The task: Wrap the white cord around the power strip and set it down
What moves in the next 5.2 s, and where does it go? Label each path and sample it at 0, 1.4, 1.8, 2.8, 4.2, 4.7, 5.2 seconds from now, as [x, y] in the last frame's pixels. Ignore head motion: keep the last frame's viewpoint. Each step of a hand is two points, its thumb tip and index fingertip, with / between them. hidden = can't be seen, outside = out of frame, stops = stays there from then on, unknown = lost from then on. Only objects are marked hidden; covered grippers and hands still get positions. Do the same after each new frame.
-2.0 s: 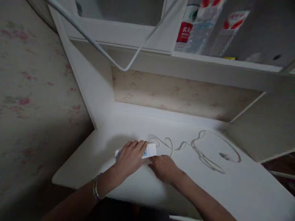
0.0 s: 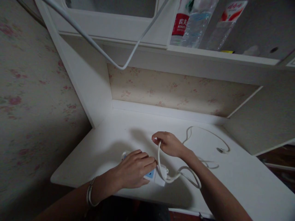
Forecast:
white power strip with cord: [147, 172] [128, 170] [130, 164] [135, 169] [140, 168] [130, 147] [144, 177]
left hand: [149, 179]/[154, 168] [138, 177]/[146, 161] [139, 175]/[145, 160] [136, 177]/[146, 156] [141, 177]/[147, 151] [129, 151]/[134, 136] [145, 184]/[150, 171]
right hand: [158, 140]/[153, 141] [164, 146]/[158, 137] [151, 149]/[147, 146] [146, 148]/[144, 149] unknown

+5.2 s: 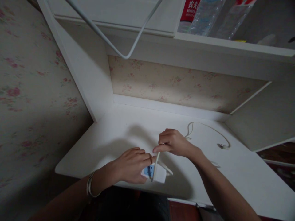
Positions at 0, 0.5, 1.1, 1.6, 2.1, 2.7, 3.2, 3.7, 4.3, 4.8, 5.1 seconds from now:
white power strip with cord: [147, 170] [151, 165] [144, 141] [155, 168] [153, 151] [148, 144] [157, 171] [153, 157] [149, 139] [157, 165] [166, 184]
left hand: [147, 177]/[152, 164] [150, 171]/[156, 154] [143, 145]/[145, 138] [154, 175]/[157, 161] [153, 159]/[153, 143] [144, 151]/[149, 142] [152, 179]/[160, 168] [152, 168]/[154, 146] [147, 144]/[148, 134] [153, 173]/[157, 162] [159, 194]/[166, 177]
right hand: [154, 153]/[162, 149] [157, 139]/[159, 149] [157, 162]/[162, 164] [160, 156]/[168, 152] unknown

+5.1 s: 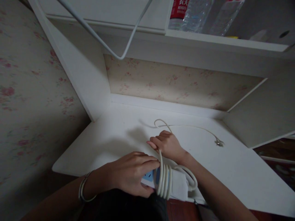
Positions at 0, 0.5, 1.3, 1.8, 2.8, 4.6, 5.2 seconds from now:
white power strip with cord: [158, 180] [149, 151] [160, 175] [163, 178] [153, 146] [157, 153] [148, 135]
left hand: [151, 189]/[158, 173] [146, 161]/[150, 145] [158, 184]/[160, 170] [160, 189]/[162, 172] [149, 155]/[152, 144] [158, 169]/[153, 144] [146, 141]/[145, 138]
right hand: [150, 143]/[155, 144] [150, 160]/[149, 159] [153, 152]/[164, 158] [159, 134]/[163, 148] unknown

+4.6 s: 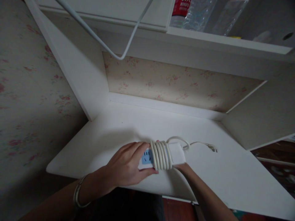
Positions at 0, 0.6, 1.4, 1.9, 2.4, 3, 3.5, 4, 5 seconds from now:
white power strip with cord: [155, 157] [146, 136] [149, 139] [160, 176] [154, 148] [148, 137] [159, 171] [157, 150] [170, 182]
left hand: [155, 173]/[150, 147] [144, 143]/[143, 139] [146, 146]/[144, 140] [152, 181]/[155, 169] [144, 157]/[147, 142] [142, 144]/[144, 137] [149, 175]/[154, 165] [146, 156]/[151, 146] [157, 187]/[164, 174]
right hand: [156, 145]/[157, 157] [163, 157]/[169, 164] [161, 160]/[169, 165] [154, 143]/[167, 151] [157, 148]/[162, 160] [156, 157]/[161, 161] [153, 140]/[161, 145] [153, 156]/[152, 159] [169, 161]/[167, 151]

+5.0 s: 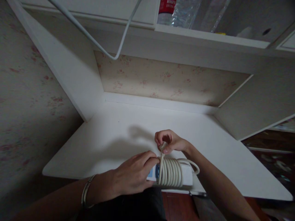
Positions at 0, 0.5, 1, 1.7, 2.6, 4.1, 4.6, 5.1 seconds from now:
white power strip with cord: [165, 173] [163, 160] [155, 146] [164, 141] [164, 142] [192, 126] [193, 128] hidden
left hand: [153, 179]/[160, 166] [152, 168]/[158, 150] [150, 154]/[150, 141] [161, 155]/[162, 140] [160, 145]/[160, 146] [138, 160]/[140, 161] [138, 161]/[141, 163] [138, 164]/[140, 165]
right hand: [164, 153]/[162, 145] [158, 143]/[152, 144] [155, 149]/[150, 149] [166, 144]/[162, 142] [168, 144]/[162, 145] [194, 125]/[193, 128] [197, 127]/[196, 131] unknown

